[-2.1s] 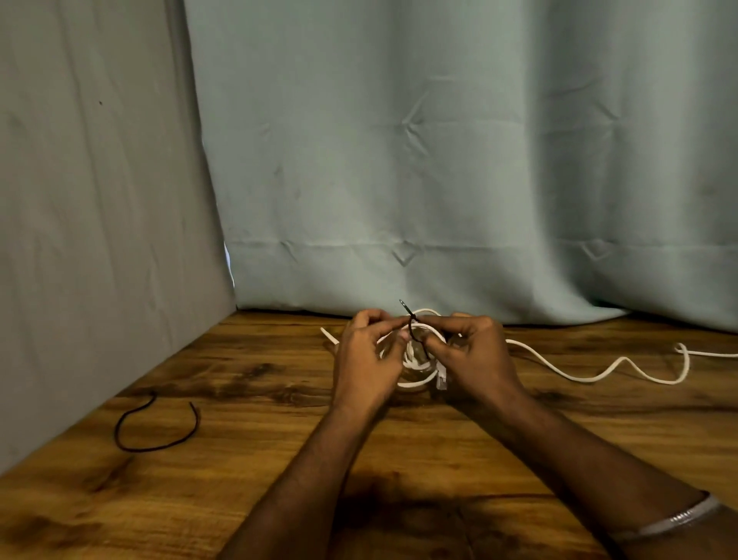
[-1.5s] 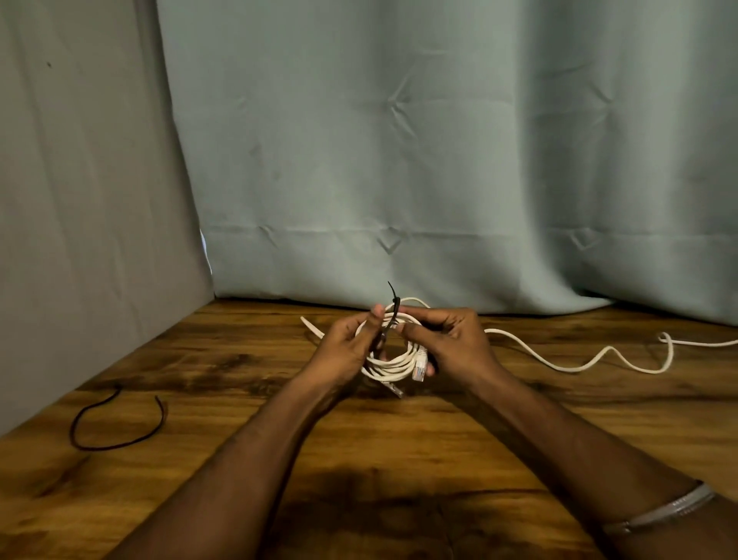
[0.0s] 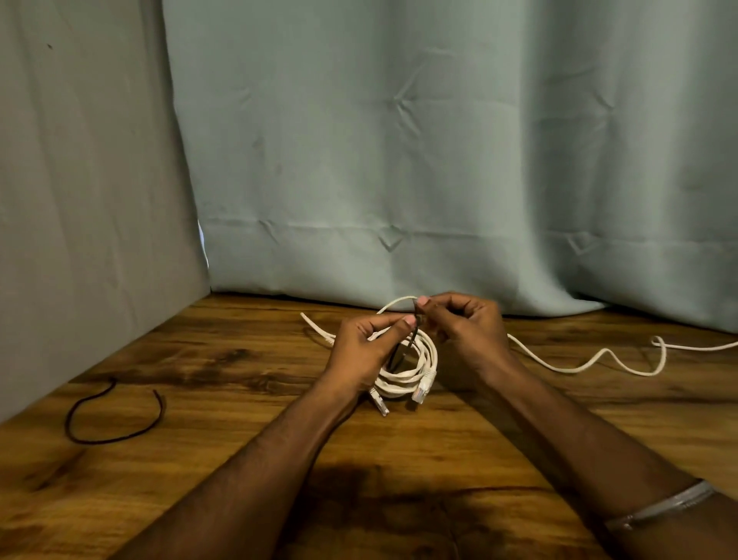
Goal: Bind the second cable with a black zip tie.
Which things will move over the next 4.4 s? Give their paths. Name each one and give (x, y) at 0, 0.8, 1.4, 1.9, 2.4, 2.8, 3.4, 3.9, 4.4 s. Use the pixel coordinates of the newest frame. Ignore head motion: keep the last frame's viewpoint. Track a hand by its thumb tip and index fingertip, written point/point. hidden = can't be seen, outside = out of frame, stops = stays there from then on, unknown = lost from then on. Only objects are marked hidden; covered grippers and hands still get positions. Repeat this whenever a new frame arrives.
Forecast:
coiled white cable: (405, 364) (411, 367) (414, 370) (394, 354) (402, 347) (406, 362) (434, 375) (445, 375) (443, 359)
black zip tie: (414, 323) (430, 315) (440, 315) (391, 283) (409, 285) (396, 286) (434, 284) (443, 316) (439, 329)
left hand: (410, 322)/(416, 317) (410, 325)/(419, 322) (416, 326)/(424, 326) (396, 310)/(396, 312) (376, 310)/(389, 309) (394, 313)/(405, 322) (438, 327)/(445, 329) (444, 350)/(446, 328) (438, 335)/(440, 314)
right hand: (422, 301)/(419, 308) (472, 266)/(464, 280) (467, 283)/(497, 263) (394, 339)/(382, 332) (397, 325)/(389, 322) (399, 317)/(394, 317) (431, 296)/(438, 321) (435, 302)/(434, 327) (415, 313)/(410, 331)

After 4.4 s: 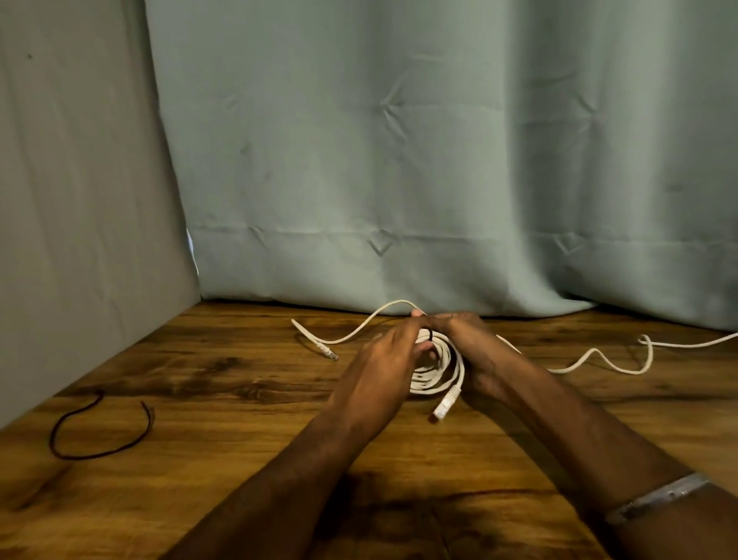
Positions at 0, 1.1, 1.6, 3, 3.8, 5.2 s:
coiled white cable: (435, 364) (402, 363) (390, 370) (424, 365) (434, 364) (403, 365)
black zip tie: (430, 334) (399, 346) hidden (425, 318) (429, 336) (394, 342)
left hand: (429, 340)/(430, 319) (398, 325)/(410, 346) (379, 322)/(396, 343) (417, 343)/(408, 340) (420, 341)/(427, 320) (391, 323)/(410, 329)
right hand: (406, 318)/(402, 336) (394, 352)/(398, 313) (394, 354)/(384, 329) (413, 308)/(417, 335) (423, 344)/(419, 344) (400, 349)/(398, 332)

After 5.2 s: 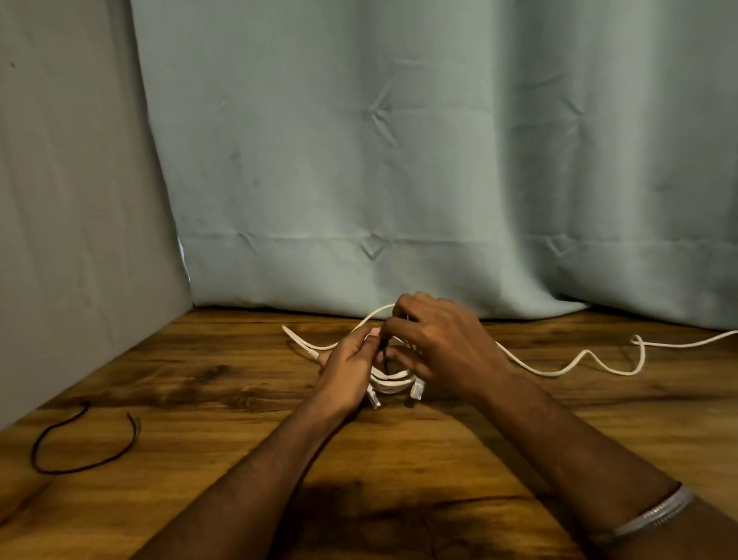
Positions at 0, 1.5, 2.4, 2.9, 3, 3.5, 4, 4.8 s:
coiled white cable: (393, 369) (418, 379) (411, 359) (401, 366) (398, 366) (387, 380) (401, 375) (410, 368)
black zip tie: (384, 346) (417, 341) (402, 332) (395, 343) (393, 342) (376, 338) (399, 337) (405, 336)
left hand: (381, 327)/(400, 332) (407, 351)/(403, 351) (395, 335)/(394, 341) (391, 330)/(404, 341) (388, 328)/(402, 349) (377, 341)/(395, 334) (392, 337)/(402, 346) (405, 339)/(398, 340)
right hand: (390, 353)/(388, 336) (409, 330)/(411, 347) (402, 305)/(400, 347) (399, 362)/(404, 325) (392, 363)/(403, 330) (379, 351)/(382, 347) (391, 325)/(397, 329) (400, 319)/(401, 324)

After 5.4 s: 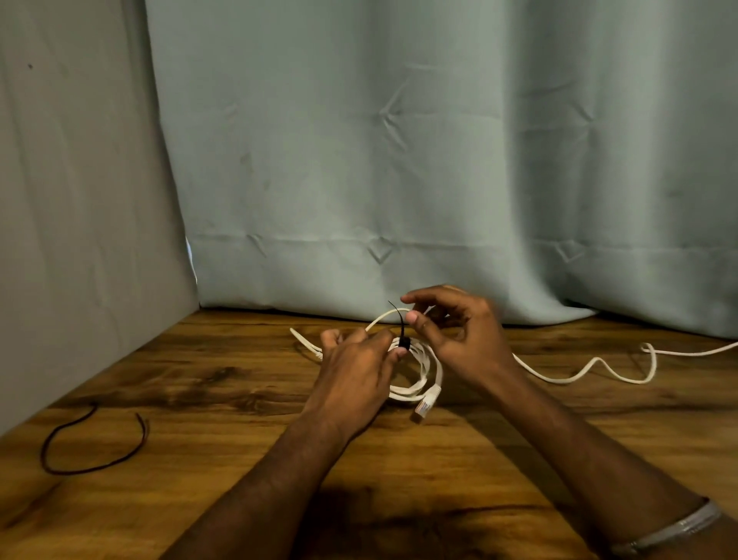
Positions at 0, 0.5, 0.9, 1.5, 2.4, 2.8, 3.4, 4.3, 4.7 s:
coiled white cable: (413, 371) (406, 363) (398, 362) (400, 366) (404, 373) (409, 375) (404, 373) (403, 369) (400, 369)
left hand: (402, 341)/(399, 341) (394, 332)/(389, 334) (392, 342)/(384, 341) (379, 360)/(385, 349) (387, 386)/(391, 357) (386, 385)/(395, 361) (388, 387)/(391, 356) (382, 386)/(388, 353) (378, 368)/(388, 354)
right hand: (409, 316)/(403, 299) (413, 320)/(410, 320) (416, 330)/(418, 342) (417, 340)/(414, 345) (414, 342)/(425, 353) (420, 345)/(429, 351) (415, 347)/(419, 354) (413, 344)/(415, 352) (415, 343)/(416, 349)

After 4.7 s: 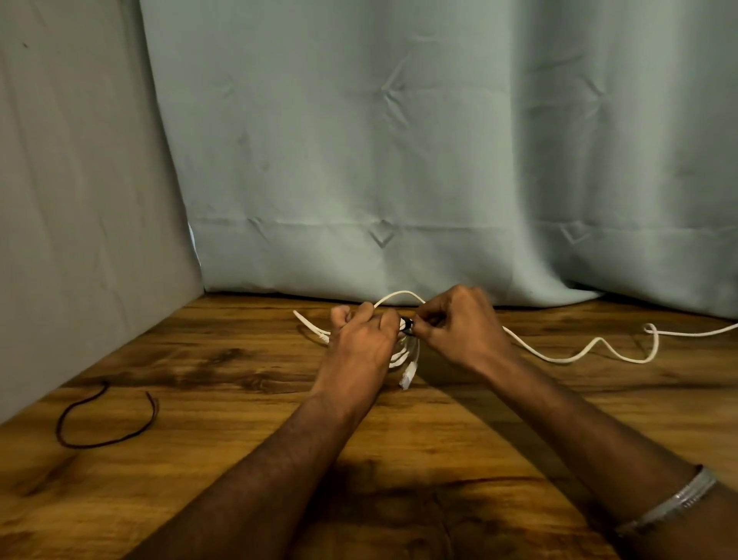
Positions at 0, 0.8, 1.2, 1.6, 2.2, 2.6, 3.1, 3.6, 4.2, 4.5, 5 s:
coiled white cable: (402, 349) (405, 353) (404, 353) (404, 352) (406, 349) (405, 349) (405, 352) (405, 359) (385, 326) (384, 324) (563, 352)
black zip tie: (408, 327) (409, 330) (405, 329) (408, 330) (399, 325) hidden hidden hidden (380, 302) (376, 294) (566, 317)
left hand: (381, 348)/(391, 334) (377, 355)/(391, 332) (378, 342)/(391, 326) (374, 349)/(391, 333) (382, 344)/(388, 330) (388, 334)/(386, 328) (388, 339)/(387, 335) (385, 336)/(395, 324) (381, 308)/(387, 311) (376, 296)/(383, 318) (514, 330)/(517, 332)
right hand: (418, 323)/(418, 329) (415, 328)/(419, 338) (412, 321)/(413, 329) (419, 328)/(420, 336) (398, 309)/(404, 300) (395, 326)/(395, 313) (404, 315)/(413, 318) (400, 324)/(410, 331) (407, 315)/(402, 297) (403, 311)/(401, 297) (602, 344)/(597, 333)

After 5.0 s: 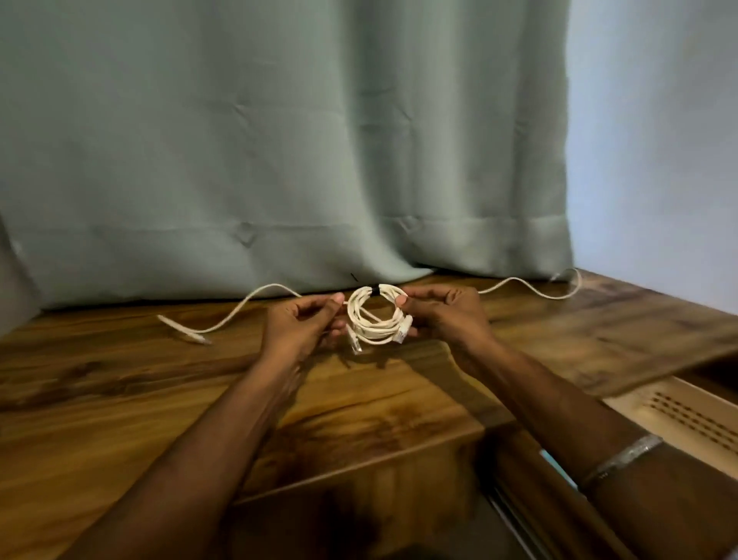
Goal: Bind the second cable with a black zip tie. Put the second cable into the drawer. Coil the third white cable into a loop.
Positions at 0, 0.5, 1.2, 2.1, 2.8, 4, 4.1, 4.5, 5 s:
coiled white cable: (376, 314) (657, 388) outside outside outside hidden hidden hidden hidden
black zip tie: (375, 289) (651, 356) outside outside outside hidden hidden hidden hidden
long white cable: (344, 301) (344, 301) (344, 301) (344, 301) (344, 301) (371, 319) (369, 320) (379, 321) (364, 310)
coiled white cable: hidden (688, 551) hidden (685, 559) (657, 535) hidden hidden hidden hidden
left hand: (341, 303)/(344, 304) (619, 379)/(609, 367) outside/(705, 542) (670, 526)/(681, 526) (389, 256)/(379, 218) (185, 296)/(183, 322) (180, 287)/(192, 313) (236, 299)/(246, 316) (227, 287)/(238, 315)
right hand: (397, 304)/(399, 298) (706, 369)/(702, 368) outside outside (438, 269)/(433, 249) (249, 333)/(239, 328) (240, 332)/(232, 327) (223, 314)/(223, 303) (227, 306)/(228, 314)

